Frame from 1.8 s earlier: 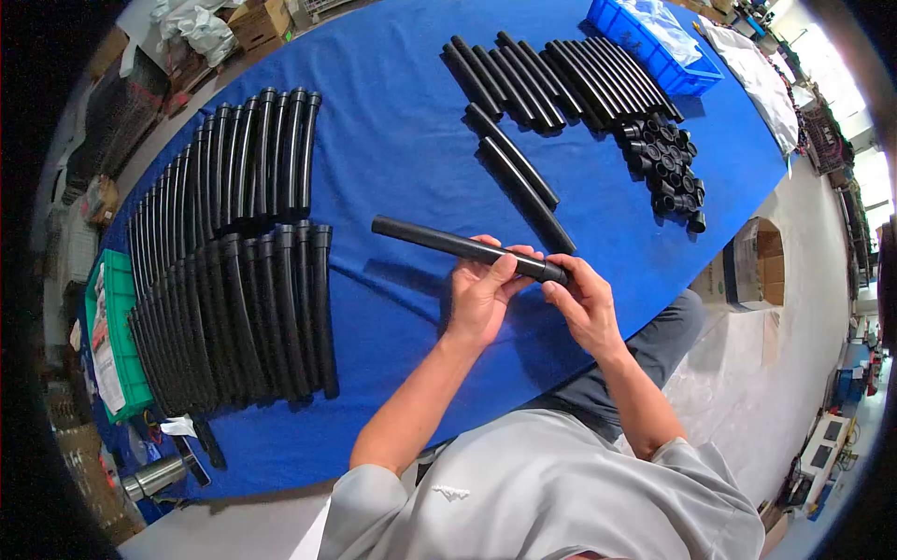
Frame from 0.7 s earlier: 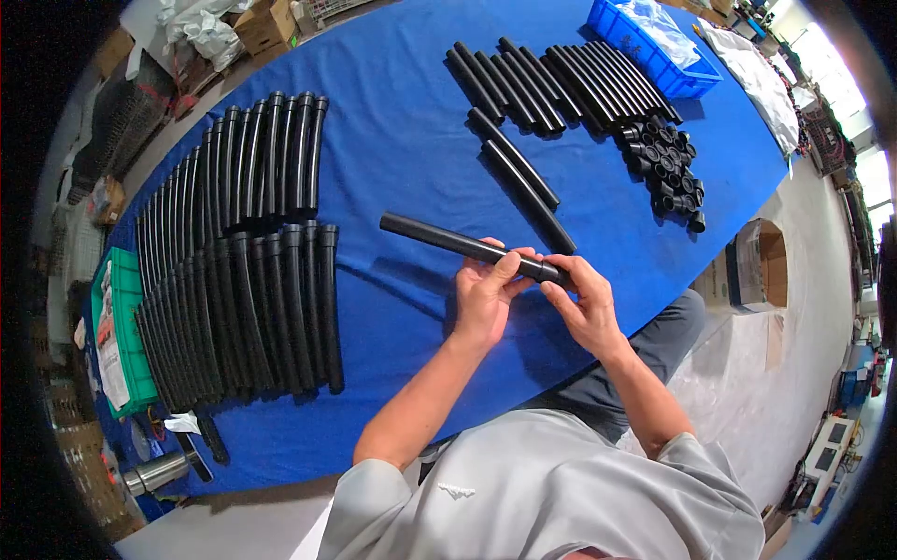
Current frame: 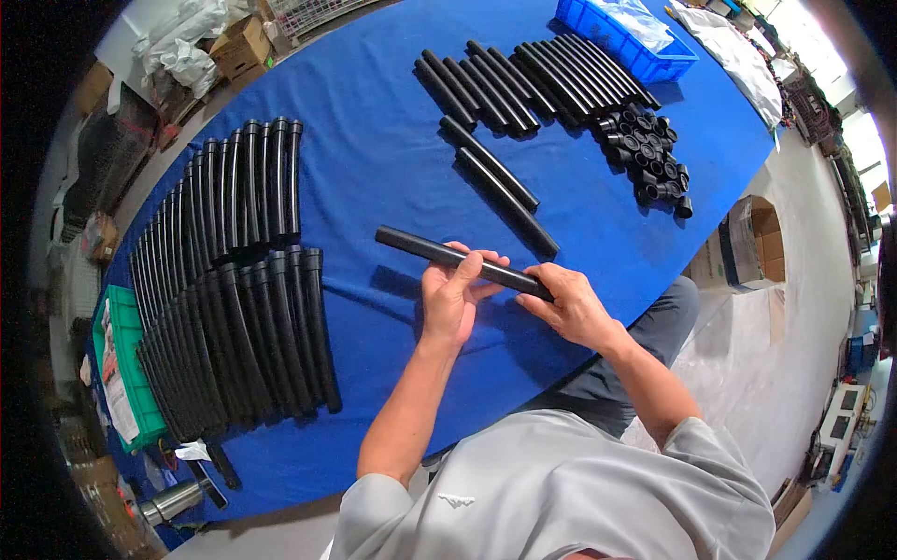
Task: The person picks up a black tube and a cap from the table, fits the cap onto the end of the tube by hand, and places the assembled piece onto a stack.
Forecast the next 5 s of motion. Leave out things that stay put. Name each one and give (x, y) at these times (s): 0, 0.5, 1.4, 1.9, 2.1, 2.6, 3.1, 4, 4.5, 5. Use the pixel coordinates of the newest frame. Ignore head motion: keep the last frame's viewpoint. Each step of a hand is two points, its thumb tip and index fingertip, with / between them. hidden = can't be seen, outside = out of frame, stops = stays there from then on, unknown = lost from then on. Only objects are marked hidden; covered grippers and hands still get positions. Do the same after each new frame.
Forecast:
left hand: (474, 255)/(471, 250) (475, 256)/(473, 253) (464, 253)/(457, 243) (462, 251)/(458, 246) (470, 253)/(467, 244) (480, 261)/(476, 252) (483, 263)/(476, 254) (481, 263)/(478, 254) (484, 266)/(478, 255) (488, 269)/(483, 255)
right hand: (522, 303)/(527, 281) (523, 304)/(530, 285) (529, 313)/(535, 284) (525, 304)/(533, 279) (529, 296)/(537, 267) (522, 297)/(529, 268) (521, 300)/(527, 270) (522, 303)/(531, 276) stops

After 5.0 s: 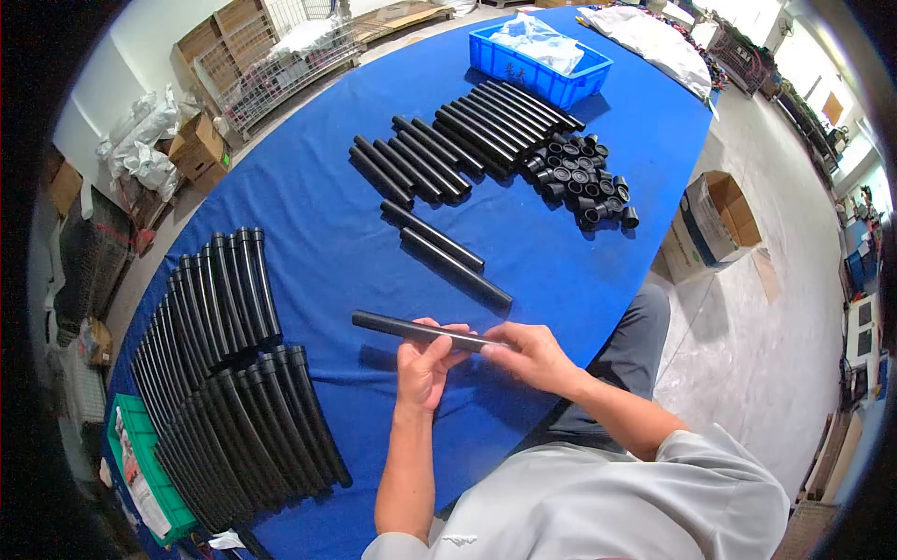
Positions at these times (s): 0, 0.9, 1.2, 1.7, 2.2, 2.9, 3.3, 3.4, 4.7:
right hand: (488, 358)/(486, 338) (492, 353)/(491, 339) (493, 361)/(488, 351) (490, 360)/(491, 338) (489, 358)/(490, 337) (493, 361)/(493, 348) (494, 358)/(496, 354) (494, 359)/(496, 343) (494, 358)/(494, 338)

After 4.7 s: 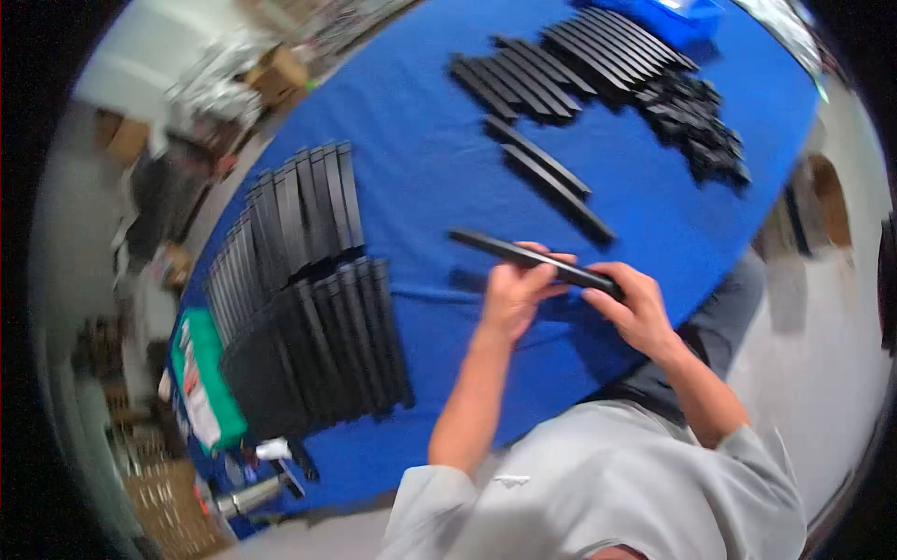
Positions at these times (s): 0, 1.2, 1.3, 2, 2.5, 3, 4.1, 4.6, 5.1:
black tube with end cap: (537, 260) (531, 263) (528, 267) (516, 329) (320, 348) (326, 338) hidden hidden hidden
black plastic cap: hidden hidden hidden hidden hidden hidden (710, 167) (701, 181) (655, 216)
left hand: (549, 263)/(541, 249) (552, 277)/(544, 255) (550, 285)/(545, 260) (531, 340)/(537, 318) (335, 340)/(316, 333) (335, 330)/(316, 324) (522, 224)/(527, 223) stops
right hand: (589, 296)/(593, 274) (588, 309)/(586, 295) (591, 310)/(586, 301) (587, 333)/(577, 317) (581, 298)/(575, 271) (584, 296)/(578, 275) (680, 233)/(678, 217) (694, 193)/(700, 182) (643, 223)/(653, 191)

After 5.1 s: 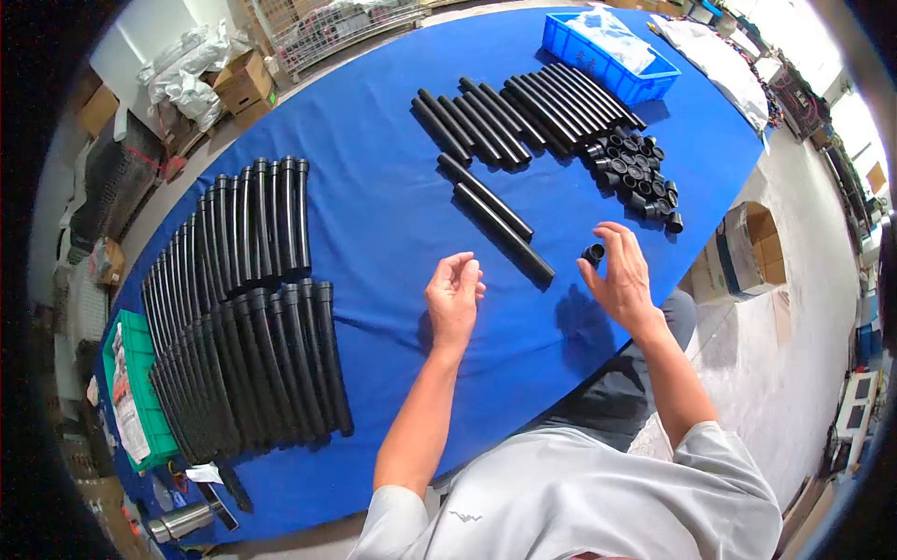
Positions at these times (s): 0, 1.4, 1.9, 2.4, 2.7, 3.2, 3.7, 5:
black plastic tube: (506, 231) (496, 388) (496, 379) (503, 380) (504, 378) (452, 368) (506, 364) (502, 392)
left hand: (473, 261)/(472, 255) (491, 407)/(484, 379) (477, 408)/(468, 389) (483, 410)/(470, 392) (489, 403)/(481, 384) (425, 365)/(442, 347) (497, 383)/(490, 356) (494, 421)/(478, 396)
right hand: (583, 260)/(595, 232) (520, 396)/(506, 377) (533, 378)/(512, 339) (540, 382)/(522, 364) (535, 382)/(519, 364) (536, 398)/(510, 342) (528, 375)/(513, 353) (533, 391)/(520, 373)

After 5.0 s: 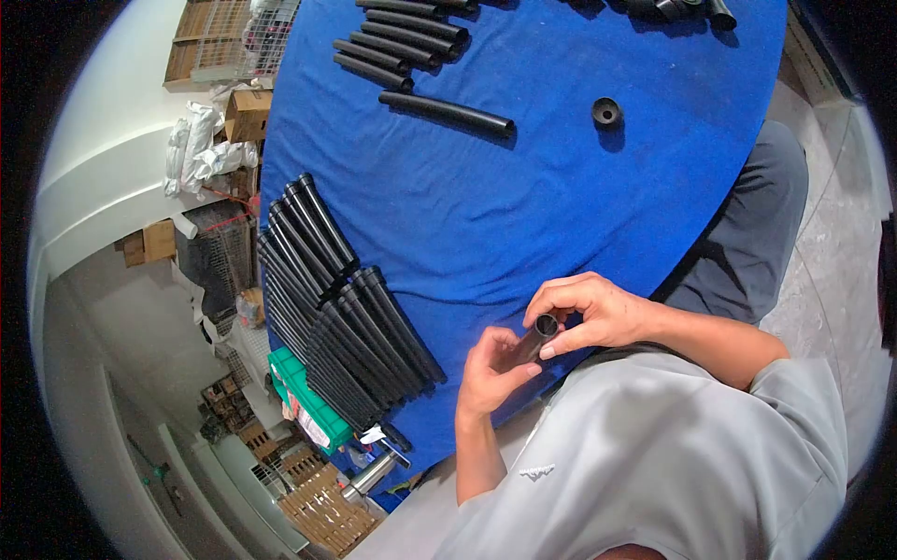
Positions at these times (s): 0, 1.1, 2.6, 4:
black plastic tube: (527, 346) (531, 352) (449, 229) (444, 237)
black plastic cap: (605, 112) (605, 112) (605, 112) (530, 199)
left hand: (538, 368)/(516, 344) (535, 370)/(523, 342) (455, 220)/(453, 194) (477, 223)/(464, 207)
right hand: (546, 353)/(533, 328) (547, 367)/(537, 338) outside (527, 228)/(506, 181)

